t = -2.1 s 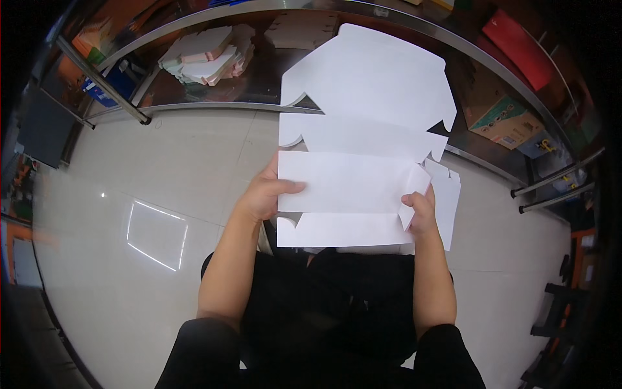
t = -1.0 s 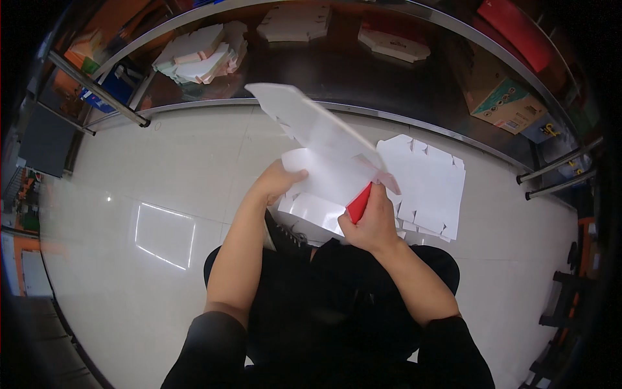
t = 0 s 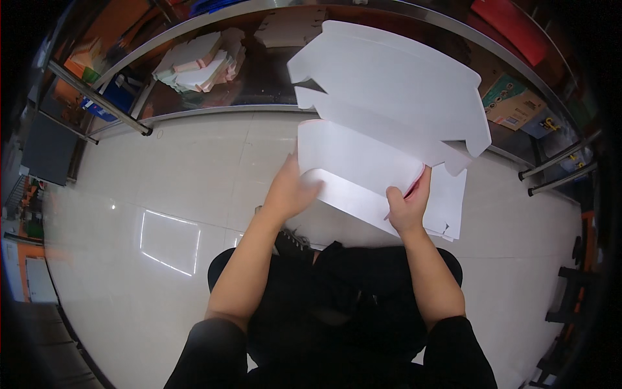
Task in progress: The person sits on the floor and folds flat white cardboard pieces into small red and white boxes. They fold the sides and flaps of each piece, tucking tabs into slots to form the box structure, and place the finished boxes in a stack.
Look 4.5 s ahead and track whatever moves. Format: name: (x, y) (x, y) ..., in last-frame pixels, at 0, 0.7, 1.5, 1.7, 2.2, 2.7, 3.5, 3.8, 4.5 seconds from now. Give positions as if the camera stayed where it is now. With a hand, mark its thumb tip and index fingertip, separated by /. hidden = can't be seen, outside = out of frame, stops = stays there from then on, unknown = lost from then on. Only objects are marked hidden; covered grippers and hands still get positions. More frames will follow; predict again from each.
stack of flat white and red box blanks: (381, 144) (367, 146) (362, 149) (357, 154) (358, 154) (355, 159) (342, 144) (356, 144) (356, 150)
left hand: (314, 169)/(310, 154) (304, 166)/(294, 169) (321, 193)/(322, 179) (329, 205)/(326, 189) (313, 178)/(321, 179) (321, 174)/(320, 174) (302, 163)/(288, 144) (325, 182)/(307, 157) (339, 195)/(321, 170)
right hand: (393, 186)/(409, 153) (374, 199)/(389, 161) (391, 192)/(400, 158) (391, 192)/(396, 158) (391, 189)/(392, 161) (378, 194)/(385, 165) (397, 159)/(398, 152) (400, 156)/(404, 156) (402, 155)/(397, 152)

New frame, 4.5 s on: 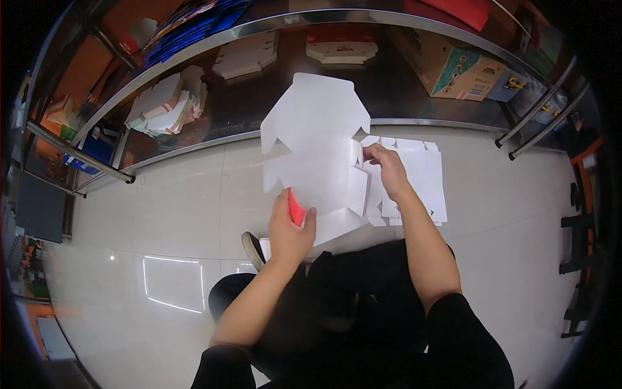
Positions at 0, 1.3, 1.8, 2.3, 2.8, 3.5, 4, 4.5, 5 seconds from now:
stack of flat white and red box blanks: (319, 163) (303, 159) (300, 161) (296, 157) (276, 183) (297, 165) (299, 189) (340, 126) (335, 128)
left hand: (311, 209)/(289, 190) (292, 192)/(275, 175) (257, 173)/(260, 168) (251, 170)/(253, 166) (247, 178)/(244, 184) (258, 183)/(257, 177) (265, 176)/(262, 182) (266, 179)/(272, 172) (268, 182)/(262, 168)
right hand: (366, 157)/(361, 155) (339, 182)/(342, 155) (359, 172)/(360, 152) (353, 178)/(353, 164) (336, 217)/(313, 187) (354, 192)/(352, 167) (350, 201)/(342, 182) (378, 160)/(379, 146) (374, 163)/(375, 146)

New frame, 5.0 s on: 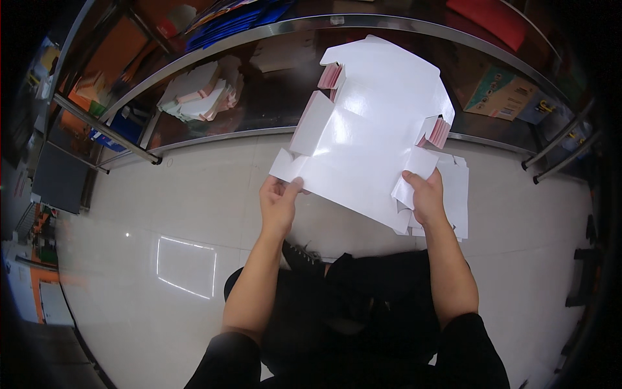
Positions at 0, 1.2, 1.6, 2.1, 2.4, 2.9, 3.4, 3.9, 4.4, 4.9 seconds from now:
stack of flat white and red box blanks: (371, 134) (366, 135) (365, 135) (336, 148) (300, 132) (300, 144) (302, 152) (285, 154) (306, 140) (320, 175)
left hand: (300, 179)/(296, 164) (329, 206)/(323, 190) (315, 217)/(321, 187) (301, 177)/(298, 172) (281, 172)/(275, 164) (284, 178)/(287, 170) (282, 177)/(290, 173) (275, 177)/(283, 170) (287, 180)/(290, 167) (305, 189)/(308, 183)
right hand: (404, 173)/(407, 156) (409, 173)/(413, 155) (409, 173)/(410, 157) (384, 189)/(394, 157) (379, 183)/(381, 176) (373, 193)/(375, 187) (385, 184)/(387, 172) (371, 201)/(365, 185) (369, 213)/(370, 181) (383, 182)/(384, 177)

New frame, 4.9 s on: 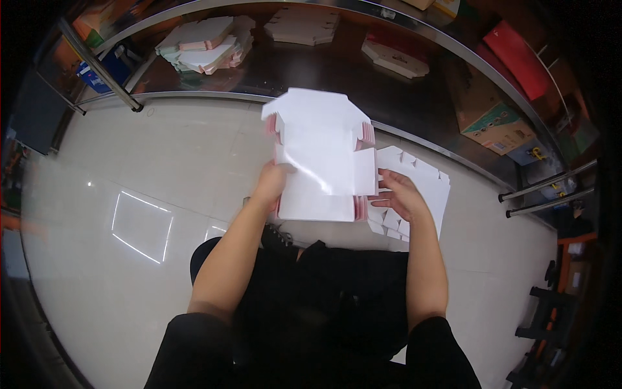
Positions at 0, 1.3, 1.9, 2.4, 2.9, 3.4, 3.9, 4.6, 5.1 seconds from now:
stack of flat white and red box blanks: (319, 156) (324, 181) (303, 167) stops
red and white cardboard box: hidden hidden (332, 175) (334, 165) (366, 183) (366, 175) (381, 191) (329, 154) (348, 157)
left hand: (295, 167)/(297, 162) (300, 172)/(278, 162) (309, 175)/(290, 163) (346, 186)/(330, 158) (347, 213)/(345, 173) (347, 198)/(336, 162) (351, 212)/(353, 165) (317, 174)/(303, 158) (339, 188)/(320, 153)
right hand: (374, 177)/(374, 173) (317, 207)/(331, 193) (339, 189)/(343, 194) (340, 201)/(341, 190) (389, 173)/(390, 164) (366, 183)/(376, 166) (349, 208)/(362, 181) (360, 193)/(358, 182) (353, 189)/(360, 169)

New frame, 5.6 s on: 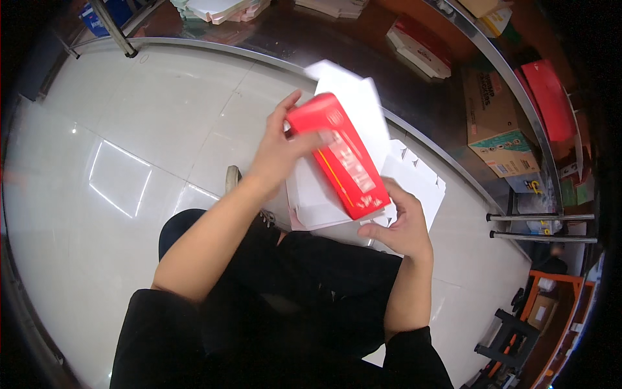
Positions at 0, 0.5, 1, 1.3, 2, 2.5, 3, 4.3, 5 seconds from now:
red and white cardboard box: (342, 146) (367, 188) (360, 167) (359, 173) (347, 168) (351, 153) (369, 152) (231, 68) (214, 90)
left hand: (333, 141)/(303, 101) (355, 205)/(359, 157) (341, 193)/(360, 154) (345, 194)/(354, 151) (328, 155)/(318, 114) (328, 152)/(321, 118) (349, 188)/(361, 157) (211, 92)/(197, 103) (341, 150)/(327, 121)
right hand: (360, 218)/(370, 180) (407, 177)/(393, 163) (409, 188)/(412, 185) (375, 188)/(388, 185) (342, 211)/(349, 196) (348, 193)/(356, 193) (350, 186)/(359, 175) (368, 176)/(376, 147) (300, 198)/(312, 200)

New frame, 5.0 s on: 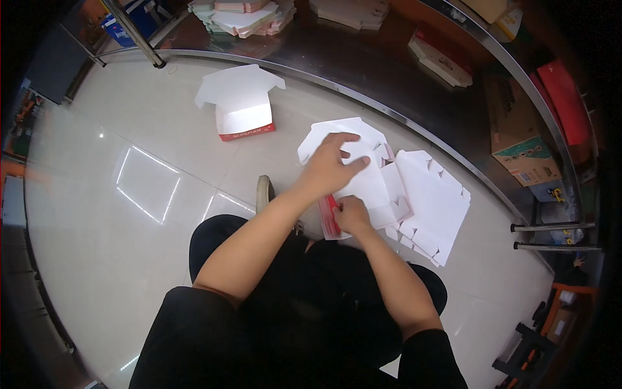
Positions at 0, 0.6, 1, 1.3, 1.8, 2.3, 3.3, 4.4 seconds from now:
red and white cardboard box: (356, 177) (368, 163) (398, 173) (395, 173) (399, 175) (379, 131) (396, 142) (397, 189)
left hand: (365, 162)/(350, 134) (380, 172)/(364, 152) (377, 202)/(385, 163) (376, 185)/(375, 146) (385, 191)/(387, 143) (352, 154)/(345, 123) (384, 187)/(356, 124) (380, 205)/(388, 162)
right hand: (326, 208)/(338, 210) (370, 196)/(369, 188) (429, 169)/(436, 152) (407, 175)/(414, 169) (394, 183)/(398, 180) (380, 207)/(390, 176) (394, 182)/(404, 176) (448, 175)/(440, 172)

